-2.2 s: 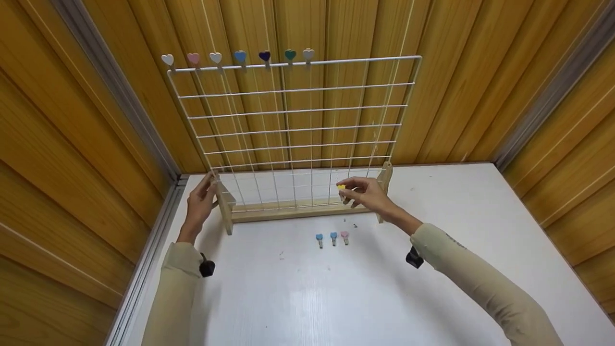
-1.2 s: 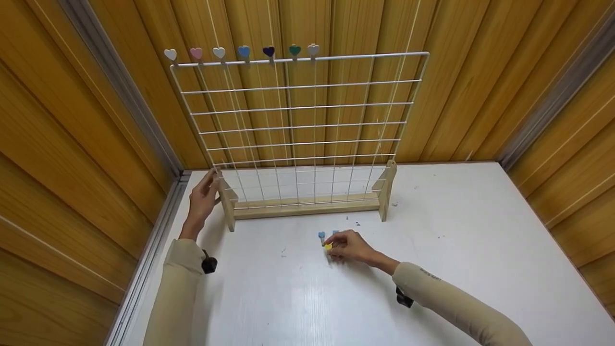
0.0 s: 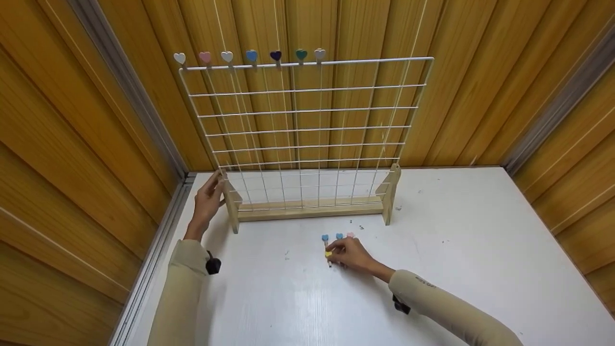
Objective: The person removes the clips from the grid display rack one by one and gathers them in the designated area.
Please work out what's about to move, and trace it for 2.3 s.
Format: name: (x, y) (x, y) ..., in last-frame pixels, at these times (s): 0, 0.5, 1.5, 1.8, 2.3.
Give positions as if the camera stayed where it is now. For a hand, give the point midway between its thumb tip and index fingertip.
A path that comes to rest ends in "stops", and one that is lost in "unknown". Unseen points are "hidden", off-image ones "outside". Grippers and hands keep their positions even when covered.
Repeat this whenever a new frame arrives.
right hand: (332, 257) (344, 233) (347, 131) (342, 91) (328, 57)

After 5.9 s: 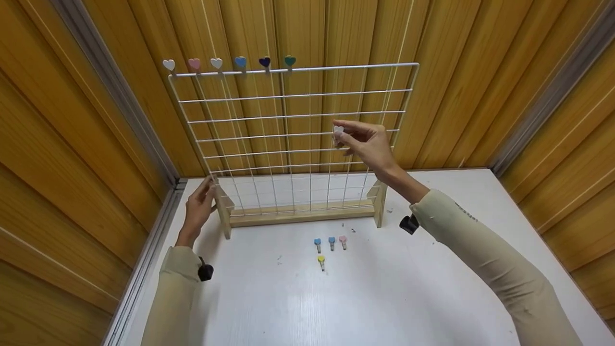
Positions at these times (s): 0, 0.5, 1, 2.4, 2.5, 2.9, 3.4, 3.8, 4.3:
white clip: (338, 133) (334, 161) (331, 197) (335, 260) stops
right hand: (341, 132) (337, 161) (333, 199) (338, 263) (337, 262) (338, 260) (338, 255) (338, 228) (332, 182)

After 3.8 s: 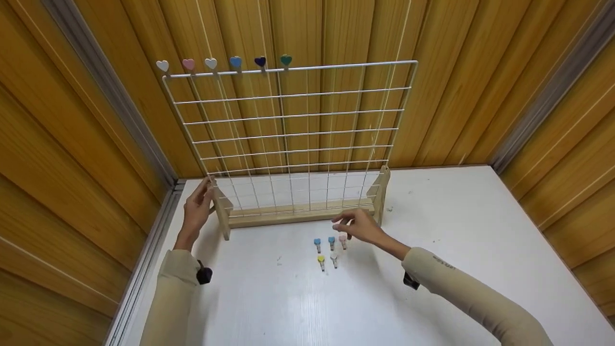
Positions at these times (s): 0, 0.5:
right hand: (338, 228) (331, 183)

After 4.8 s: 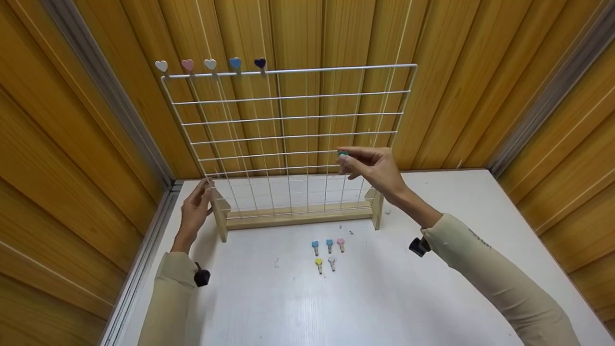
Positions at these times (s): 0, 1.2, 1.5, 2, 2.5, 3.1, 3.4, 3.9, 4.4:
green heart clip: (343, 158) (354, 228) (355, 249) (346, 257) stops
right hand: (346, 158) (355, 232) (357, 253) (349, 261) (348, 261) (347, 258) (352, 242) (345, 205) (322, 159)

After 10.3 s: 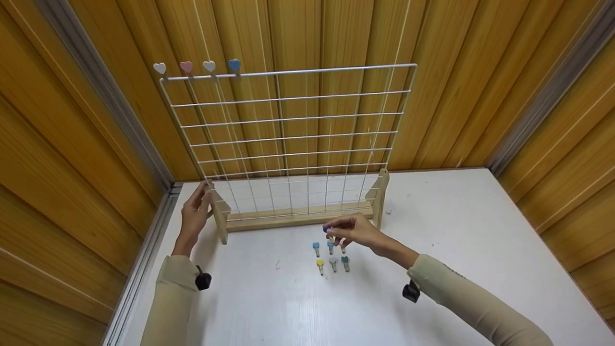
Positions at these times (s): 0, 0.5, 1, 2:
navy heart clip: (328, 231) (334, 251) (330, 265) (326, 284)
right hand: (332, 234) (338, 257) (334, 271) (330, 287)

